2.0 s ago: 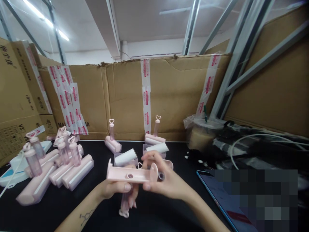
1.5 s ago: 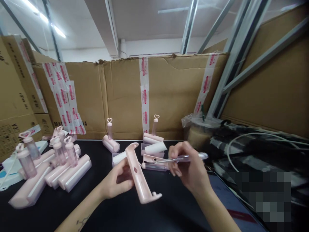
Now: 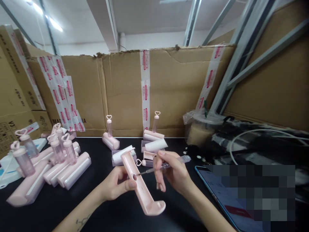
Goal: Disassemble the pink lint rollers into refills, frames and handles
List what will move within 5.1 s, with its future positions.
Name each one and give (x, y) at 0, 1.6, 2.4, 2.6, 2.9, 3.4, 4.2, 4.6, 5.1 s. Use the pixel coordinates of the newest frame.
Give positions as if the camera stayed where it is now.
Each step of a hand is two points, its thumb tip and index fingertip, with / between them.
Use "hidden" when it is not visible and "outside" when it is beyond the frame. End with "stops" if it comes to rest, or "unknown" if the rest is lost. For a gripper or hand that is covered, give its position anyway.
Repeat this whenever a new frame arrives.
clear-handled screwdriver: (167, 166) (139, 177) hidden hidden hidden hidden hidden (171, 151) (143, 168)
pink roller frame: (139, 185) (120, 166) (123, 155) stops
clear pink heart-top handle: hidden (119, 177) (123, 162) stops
pink roller frame: (154, 135) (154, 135) (152, 134) (152, 134) (151, 134) (146, 143) (136, 191) (119, 175) (120, 156)
clear pink heart-top handle: (156, 122) (156, 122) (156, 123) (156, 123) (156, 122) (155, 119) (107, 203) (94, 189) (124, 188)
white lint refill roll: (152, 138) (152, 138) (150, 137) (150, 137) (150, 137) (144, 152) (148, 186) (130, 168) (120, 146)
translucent purple roller cover: hidden hidden hidden hidden hidden (146, 155) (155, 188) (159, 170) (122, 178)
left hand: (136, 181)/(134, 184) (123, 179)/(129, 179) (125, 169)/(129, 167) (126, 169)/(129, 167) (127, 171)/(130, 170) (119, 151)/(117, 141) (135, 172)/(136, 176) (119, 159)/(125, 157) (116, 153)/(126, 151)
right hand: (159, 151)/(159, 169) (134, 171)/(131, 172) (153, 131)/(154, 129) (153, 133)/(153, 132) (153, 134)/(153, 132) (151, 150)/(149, 140) (141, 165)/(139, 148) (159, 150)/(156, 143) (136, 198)/(131, 161)

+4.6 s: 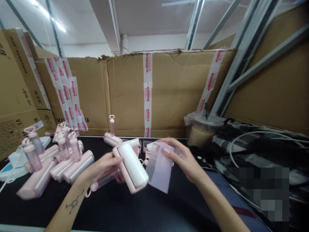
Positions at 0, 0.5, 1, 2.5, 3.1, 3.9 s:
clear-handled screwdriver: (173, 150) (146, 166) (186, 154) (162, 195) (153, 195) (184, 182)
pink roller frame: (124, 171) (125, 153) (135, 170) (134, 194) (133, 190) (134, 182)
clear pink heart-top handle: (101, 182) (130, 183) (151, 195) (150, 202) (144, 195) (154, 182)
white lint refill roll: (134, 165) (125, 145) (132, 160) (124, 195) (123, 191) (123, 185)
translucent purple roller cover: (161, 168) (126, 175) hidden (130, 174) stops
left hand: (123, 156)/(128, 156) (120, 152)/(129, 150) (123, 166)/(142, 162) (130, 170)/(137, 169) (134, 166)/(135, 169) (128, 158)/(127, 161)
right hand: (162, 149)/(158, 143) (138, 194)/(134, 160) (174, 143)/(168, 153) (158, 192)/(156, 200) (144, 187)/(145, 196) (177, 180)/(161, 175)

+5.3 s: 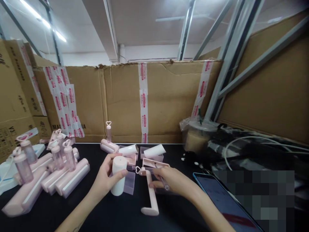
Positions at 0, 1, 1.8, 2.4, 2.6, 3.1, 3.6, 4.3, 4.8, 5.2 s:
clear-handled screwdriver: (162, 179) (152, 184) (142, 180) (159, 172) (156, 172) (154, 173) (157, 171) (140, 185) (162, 179) (169, 180)
pink roller frame: (151, 192) (157, 201) (157, 201) (157, 201) (157, 201) (157, 201) (157, 201) (157, 201) (154, 192) (152, 180)
clear pink heart-top handle: (167, 186) (178, 187) (178, 187) (178, 187) (178, 187) (178, 187) (178, 187) (178, 187) (168, 189) (166, 177)
white lint refill roll: (118, 176) (120, 178) (101, 159) (127, 166) (126, 166) (127, 165) (126, 165) (110, 158) (123, 174) (123, 174)
small pink end cap: (119, 161) (137, 179) (122, 182) (117, 181) (117, 181) (117, 181) (117, 181) (117, 181) hidden hidden
small pink end cap: hidden hidden hidden (145, 169) (145, 170) (145, 170) (142, 169) (125, 178) hidden hidden
left hand: (126, 169)/(121, 156) (129, 181)/(136, 178) (104, 153)/(98, 144) (119, 163)/(117, 156) (120, 163)/(116, 154) (121, 162)/(119, 153) (119, 160)/(117, 152) (109, 155)/(103, 145) (119, 170)/(116, 163) (116, 165)/(115, 161)
right hand: (154, 184)/(160, 182) (142, 187)/(138, 174) (130, 177)/(130, 170) (143, 172)/(143, 161) (142, 175)/(144, 164) (143, 176)/(143, 166) (141, 168)/(143, 163) (130, 184)/(129, 175) (153, 179)/(149, 177) (161, 183)/(164, 183)

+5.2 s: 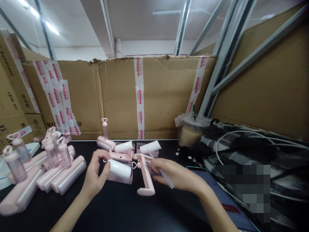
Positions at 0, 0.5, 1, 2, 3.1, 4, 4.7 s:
clear-handled screwdriver: (163, 174) (159, 190) (183, 158) (169, 180) (182, 177) (136, 193) (150, 165)
pink roller frame: (145, 175) (138, 173) (131, 174) (138, 192) (131, 176) (117, 176) (118, 181)
clear pink heart-top handle: (159, 171) (137, 188) (116, 181) hidden (115, 183) (109, 190) (113, 192)
white lint refill roll: (119, 169) (117, 167) (116, 164) stops
translucent purple roller cover: (120, 178) (110, 172) stops
left hand: (112, 161)/(111, 158) (136, 183)/(134, 162) (125, 182)/(121, 158) (134, 201)/(136, 191) (130, 184)/(130, 176) (113, 205)/(125, 202) (113, 195)/(107, 164)
right hand: (156, 177)/(158, 177) (141, 187)/(144, 182) (184, 147)/(175, 156) (157, 166)/(159, 191) (171, 173)/(154, 175) (133, 191)/(126, 188) (138, 175)/(138, 163)

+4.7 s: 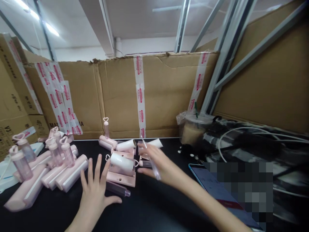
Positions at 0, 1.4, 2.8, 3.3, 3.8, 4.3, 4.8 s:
clear-handled screwdriver: (152, 162) (151, 150) (190, 152) (153, 191) (179, 152) (174, 156) (163, 168)
pink roller frame: (121, 179) (134, 157) (134, 154) stops
clear pink heart-top handle: (116, 189) (131, 164) (140, 164) (140, 164) (140, 164) (140, 164) hidden
white lint refill roll: (122, 162) (135, 148) stops
translucent purple roller cover: (121, 170) (134, 152) stops
pink roller frame with handle: (108, 138) (108, 137) (169, 152) (142, 171) (130, 162) (134, 165) (137, 181)
white lint refill roll: hidden hidden (158, 161) (138, 160) (126, 151) (129, 155) (127, 178)
translucent purple roller cover: hidden hidden (108, 145) (108, 153) stops
left hand: (116, 192)/(110, 162) (115, 142)/(103, 136) (106, 143)/(103, 140) (122, 153)/(138, 160) (118, 150)/(125, 148) (122, 155)/(130, 154) (130, 157)/(134, 160)
right hand: (140, 172)/(140, 160) (142, 158)/(144, 150) (176, 141)/(174, 147) (140, 185)/(133, 185) (178, 142)/(164, 142) (164, 145)/(162, 154) (144, 161)/(141, 161)

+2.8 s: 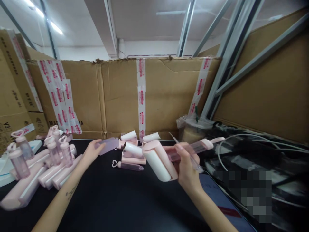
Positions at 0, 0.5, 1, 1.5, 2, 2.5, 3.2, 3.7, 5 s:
clear-handled screwdriver: (189, 157) (151, 196) (178, 157) (173, 160) (162, 172) (151, 184) (147, 191) (144, 192) (168, 177)
pink roller frame with handle: (169, 157) (140, 175) (129, 165) (132, 168) (135, 185) (126, 183) (126, 176) (125, 164) (128, 172)
white lint refill roll: (157, 165) (137, 163) (125, 153) (128, 157) (125, 181) (119, 182) (118, 176) (118, 163) (116, 174)
translucent purple roller cover: (107, 146) (107, 154) stops
left hand: (105, 144)/(102, 141) (121, 155)/(136, 163) (117, 152)/(124, 150) (121, 157)/(129, 156) (129, 159)/(133, 162) (124, 159)/(127, 163) (125, 158)/(126, 160) (127, 161)/(126, 159) (125, 154)/(123, 155)
right hand: (176, 145)/(174, 151) (138, 188)/(131, 188) (178, 146)/(164, 146) (163, 148)/(161, 157) (143, 164)/(140, 164) (139, 175)/(133, 175) (138, 177)/(134, 179) (138, 179)/(133, 182) (154, 175)/(145, 166)

